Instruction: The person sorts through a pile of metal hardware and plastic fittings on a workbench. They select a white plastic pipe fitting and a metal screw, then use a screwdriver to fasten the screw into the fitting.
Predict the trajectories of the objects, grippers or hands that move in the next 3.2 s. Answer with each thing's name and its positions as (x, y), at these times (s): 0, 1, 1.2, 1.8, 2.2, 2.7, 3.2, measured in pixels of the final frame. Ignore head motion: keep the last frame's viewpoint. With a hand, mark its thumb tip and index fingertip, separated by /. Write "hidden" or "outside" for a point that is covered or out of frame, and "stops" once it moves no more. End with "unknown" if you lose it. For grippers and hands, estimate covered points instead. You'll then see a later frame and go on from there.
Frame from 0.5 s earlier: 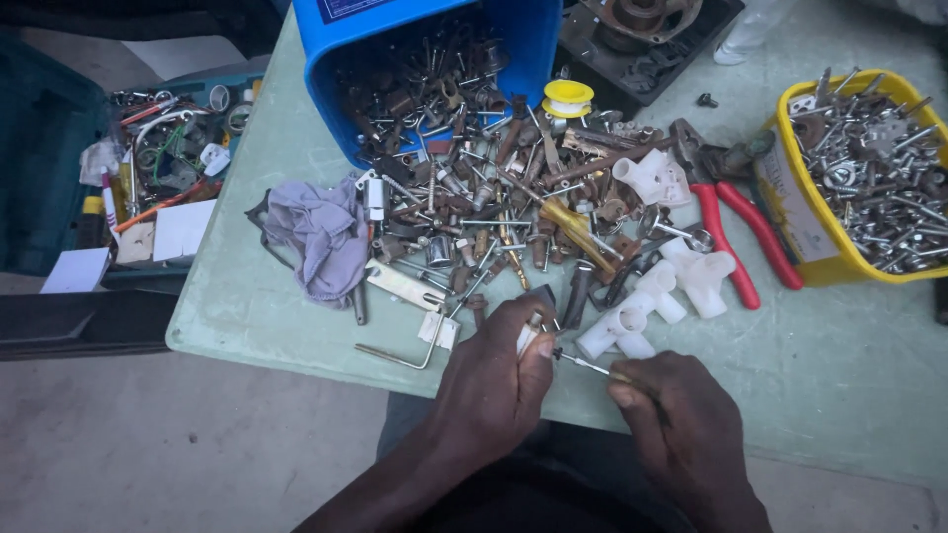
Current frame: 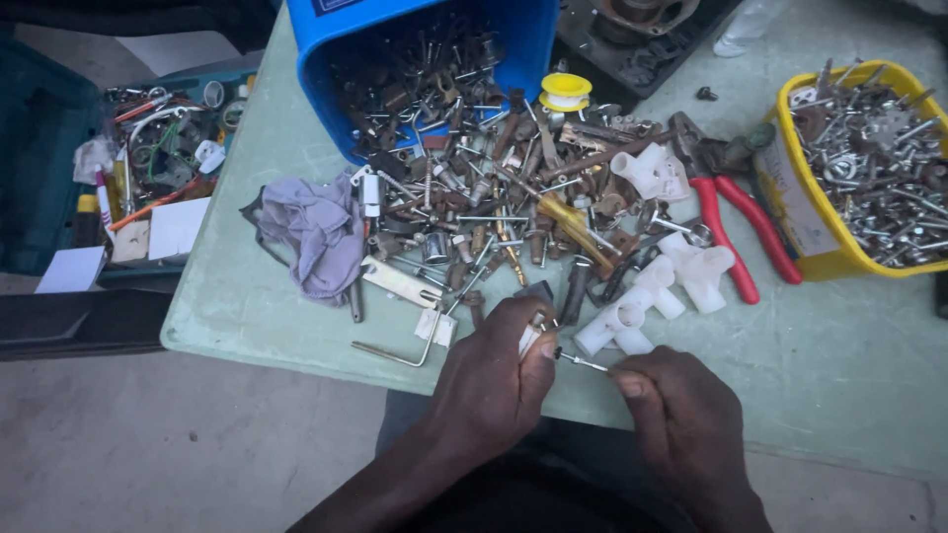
right hand: (631, 379)/(617, 375) (632, 374)/(616, 384) (617, 386)/(627, 363) (629, 376)/(616, 384) (629, 378)/(617, 379) (624, 373)/(618, 388) (612, 376)/(600, 366)

